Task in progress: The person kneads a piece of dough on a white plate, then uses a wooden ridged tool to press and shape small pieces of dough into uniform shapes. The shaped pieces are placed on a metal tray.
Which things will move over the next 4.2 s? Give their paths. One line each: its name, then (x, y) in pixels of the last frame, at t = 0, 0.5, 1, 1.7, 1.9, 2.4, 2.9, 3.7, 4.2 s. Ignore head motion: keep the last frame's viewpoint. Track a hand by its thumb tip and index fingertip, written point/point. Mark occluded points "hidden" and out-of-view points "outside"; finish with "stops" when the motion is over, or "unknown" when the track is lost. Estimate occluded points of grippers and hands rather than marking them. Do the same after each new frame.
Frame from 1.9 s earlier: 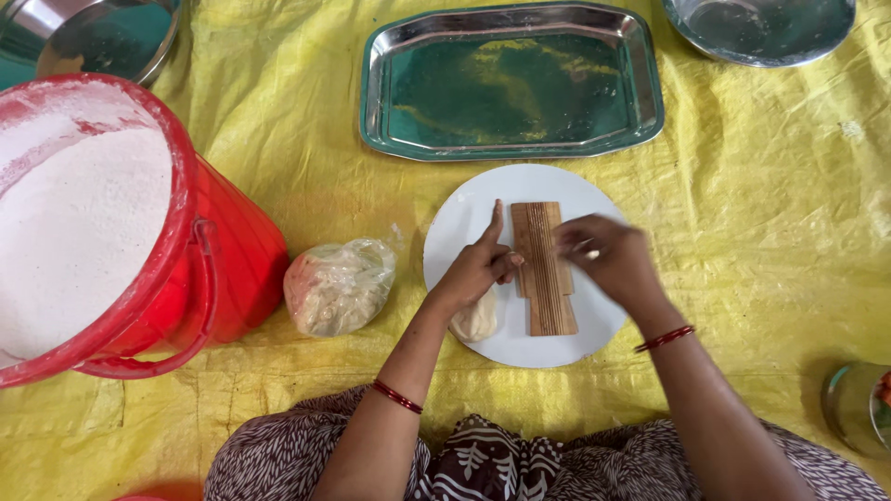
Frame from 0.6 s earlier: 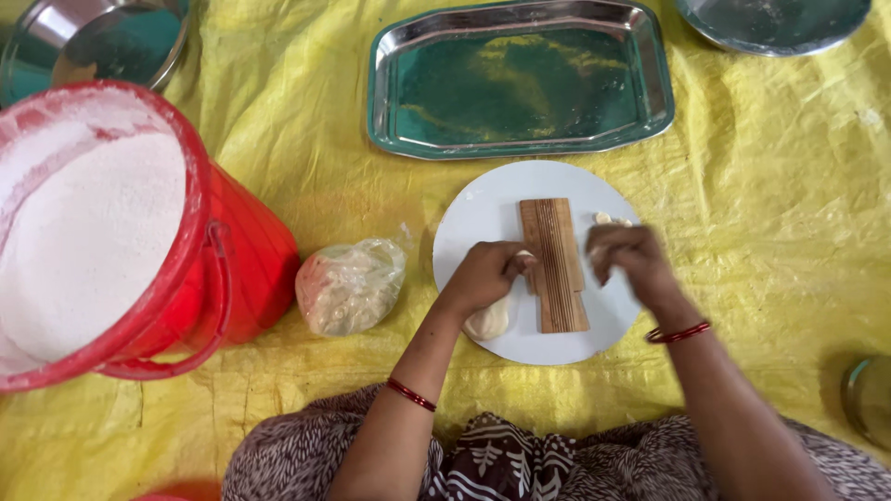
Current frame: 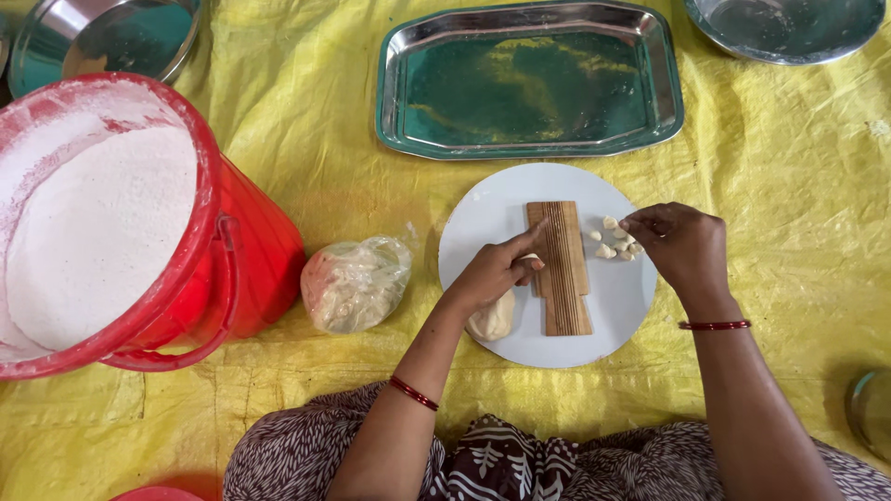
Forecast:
large lump of dough: (491, 313) (487, 316) (489, 322) (486, 304) (486, 301) (499, 288) (520, 295) (529, 272) (524, 271)
left hand: (533, 269)/(543, 220) (542, 278)/(544, 226) (536, 277)/(531, 282) (504, 240)/(507, 253) (513, 233)/(519, 250) (526, 235)/(539, 254) (549, 258)/(552, 224) (542, 278)/(545, 265) (539, 275)/(544, 262)
right hand: (625, 226)/(633, 217) (545, 277)/(535, 262) (550, 285)/(529, 265) (623, 234)/(618, 234) (609, 232)/(617, 233) (591, 234)/(584, 226) (556, 278)/(556, 217) (559, 279)/(551, 257) (552, 274)/(550, 260)

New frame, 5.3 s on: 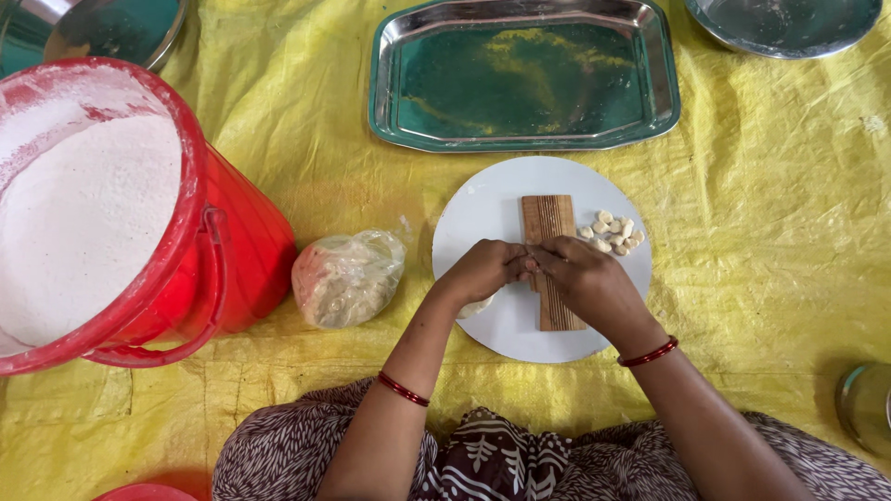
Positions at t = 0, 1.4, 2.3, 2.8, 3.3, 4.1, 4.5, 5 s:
large lump of dough: (476, 302) (463, 271) stops
left hand: (534, 263)/(533, 271) (471, 190)/(500, 176) (521, 226)/(594, 214) (509, 241)/(540, 211) (492, 225)/(543, 213) (509, 229)/(583, 215) (505, 216)/(564, 241) (594, 272)/(610, 277)
right hand: (551, 267)/(537, 251) (555, 253)/(547, 240) (455, 310)/(452, 218) (482, 273)/(494, 199) (462, 286)/(493, 192) (462, 328)/(450, 233) (469, 312)/(457, 236) (555, 311)/(564, 223)

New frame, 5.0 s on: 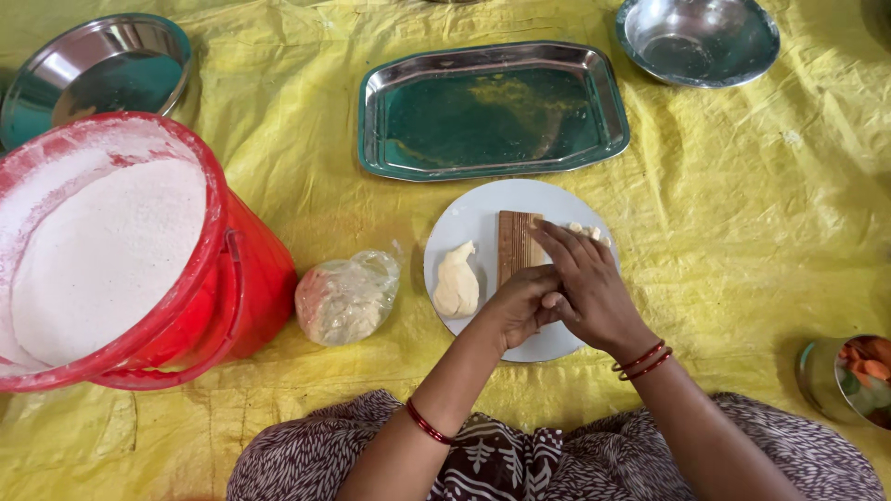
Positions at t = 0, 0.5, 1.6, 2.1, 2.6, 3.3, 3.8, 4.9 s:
small dough piece: hidden (545, 257) (530, 276) (528, 259) (527, 243) (578, 149) (569, 165) (558, 159)
left hand: (568, 271)/(583, 276) (543, 259)/(530, 232) (527, 306)/(508, 246) (536, 320)/(505, 234) (535, 317)/(507, 229) (534, 317)/(508, 228) (533, 319)/(506, 229) (487, 227)/(509, 218)
right hand: (538, 298)/(538, 225) (561, 259)/(555, 251) (530, 277)/(526, 268) (526, 263)/(532, 230) (523, 229)/(526, 215) (577, 148)/(586, 144) (570, 163)/(579, 158) (559, 258)/(555, 250)

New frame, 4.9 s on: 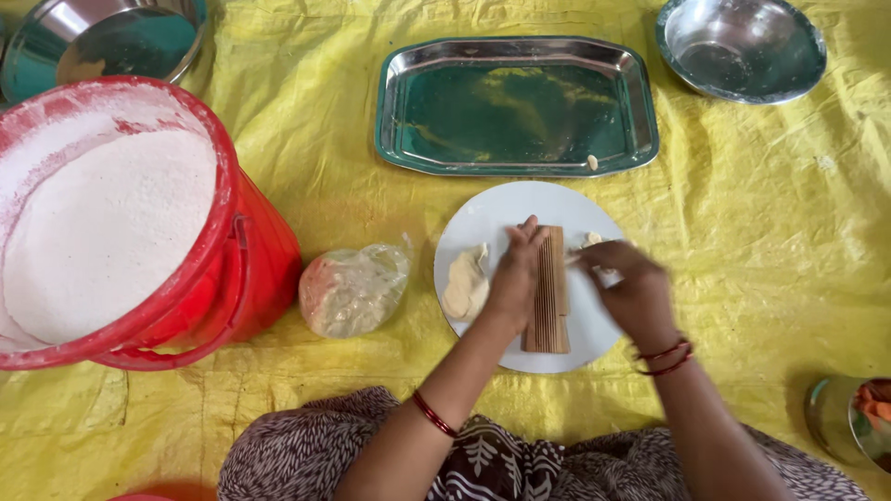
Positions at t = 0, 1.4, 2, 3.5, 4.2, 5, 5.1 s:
small dough piece: (572, 259) hidden (526, 304) (542, 256) (592, 190) (630, 140) (629, 140)
left hand: (515, 232)/(535, 222) (506, 254)/(570, 279) (477, 233)/(548, 219) (527, 298)/(525, 256) (537, 309)/(521, 250) (547, 325)/(523, 267) (547, 325)/(523, 257)
right hand: (586, 268)/(583, 260) (494, 357)/(485, 273) (542, 312)/(532, 288) (539, 257)/(553, 235) (587, 182)/(589, 181) (648, 140)/(642, 142) (640, 146)/(641, 142)

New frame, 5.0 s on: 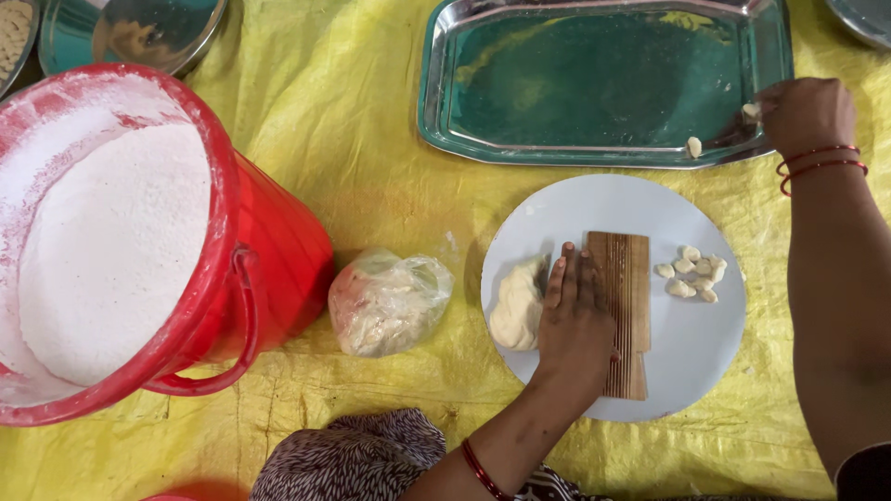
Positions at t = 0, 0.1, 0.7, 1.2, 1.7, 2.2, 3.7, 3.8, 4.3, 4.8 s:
small dough piece: (750, 110) (750, 110) (708, 147) (706, 154) stops
small dough piece: hidden hidden hidden hidden (757, 302) (593, 357) hidden hidden (587, 367) (643, 294)
left hand: (610, 361)/(585, 287) (611, 361)/(587, 275) (604, 348)/(588, 286) (611, 363)/(588, 302) (658, 318)/(637, 271) (556, 268)/(621, 253) (620, 378)/(688, 317) (616, 406)/(659, 339) (521, 266)/(621, 248) (622, 294)/(588, 243)
right hand: (774, 105)/(764, 107) (761, 113)/(763, 107) (708, 149)/(720, 143) (755, 217)/(753, 207) (750, 298)/(754, 286) (563, 363)/(572, 287) (562, 482)/(550, 328) (555, 481)/(538, 333) (598, 364)/(585, 333) (634, 297)/(640, 275)

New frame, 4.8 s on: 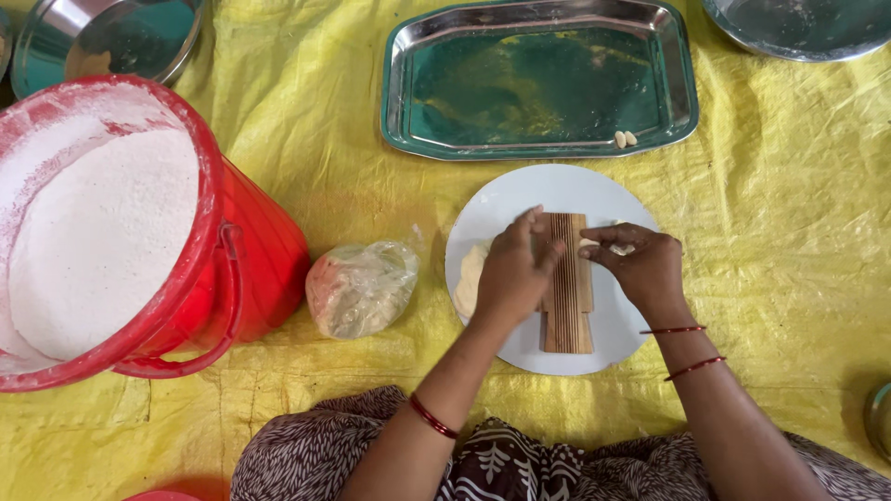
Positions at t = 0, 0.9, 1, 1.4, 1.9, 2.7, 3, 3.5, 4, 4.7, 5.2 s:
small dough piece: (585, 244) (560, 249) (560, 239) (560, 228) (651, 116) (643, 131) stops
small dough piece: hidden hidden hidden hidden hidden hidden hidden (635, 261) (602, 290) (552, 284) hidden
left hand: (568, 245)/(540, 211) (563, 325)/(543, 242) (563, 325)/(542, 239) (562, 322)/(542, 242) (561, 326)/(542, 242) (561, 327)/(542, 242) (562, 323)/(544, 242) (580, 297)/(566, 240) (529, 227)/(550, 225) (504, 221)/(562, 214) (548, 256)/(599, 234)
right hand: (582, 255)/(585, 236) (558, 243)/(580, 205) (555, 230)/(576, 194) (565, 238)/(569, 221) (656, 125)/(668, 122) (653, 133)/(657, 133) (655, 156)/(666, 149) (634, 266)/(645, 260) (608, 281)/(638, 278) (562, 289)/(565, 286) (544, 297)/(573, 203)

